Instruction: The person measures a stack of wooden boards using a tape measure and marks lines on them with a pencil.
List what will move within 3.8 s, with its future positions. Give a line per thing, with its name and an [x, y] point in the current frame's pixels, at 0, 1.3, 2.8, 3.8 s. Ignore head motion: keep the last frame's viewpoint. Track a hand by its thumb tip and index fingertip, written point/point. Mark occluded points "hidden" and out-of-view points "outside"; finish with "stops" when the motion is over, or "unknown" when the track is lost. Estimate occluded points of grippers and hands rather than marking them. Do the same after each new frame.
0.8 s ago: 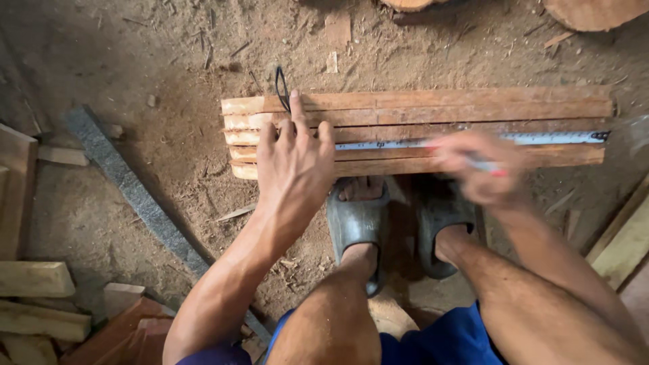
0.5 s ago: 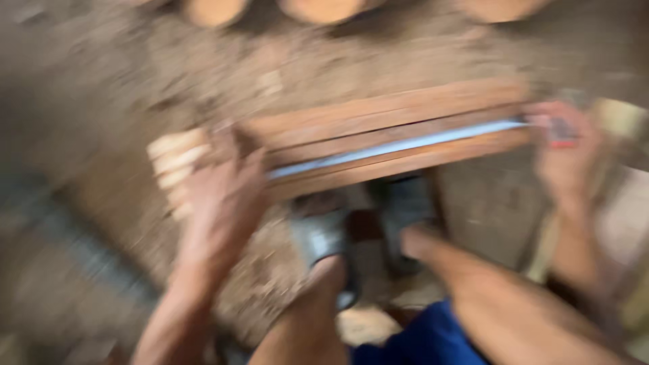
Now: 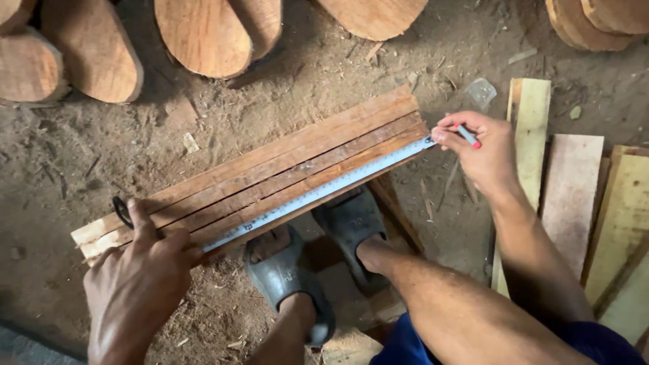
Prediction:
tape measure with white blade: [309, 198] [243, 224] [241, 228] [268, 217]
red-tipped marking pencil: [467, 136] [267, 237] [266, 241] [314, 191]
left hand: [191, 244]/[191, 250] [173, 254]/[177, 225] [173, 254]/[174, 228] [181, 256]/[181, 231]
right hand: [435, 132]/[438, 124] [251, 239]/[243, 237] [248, 235]/[242, 236] [276, 193]/[274, 180]

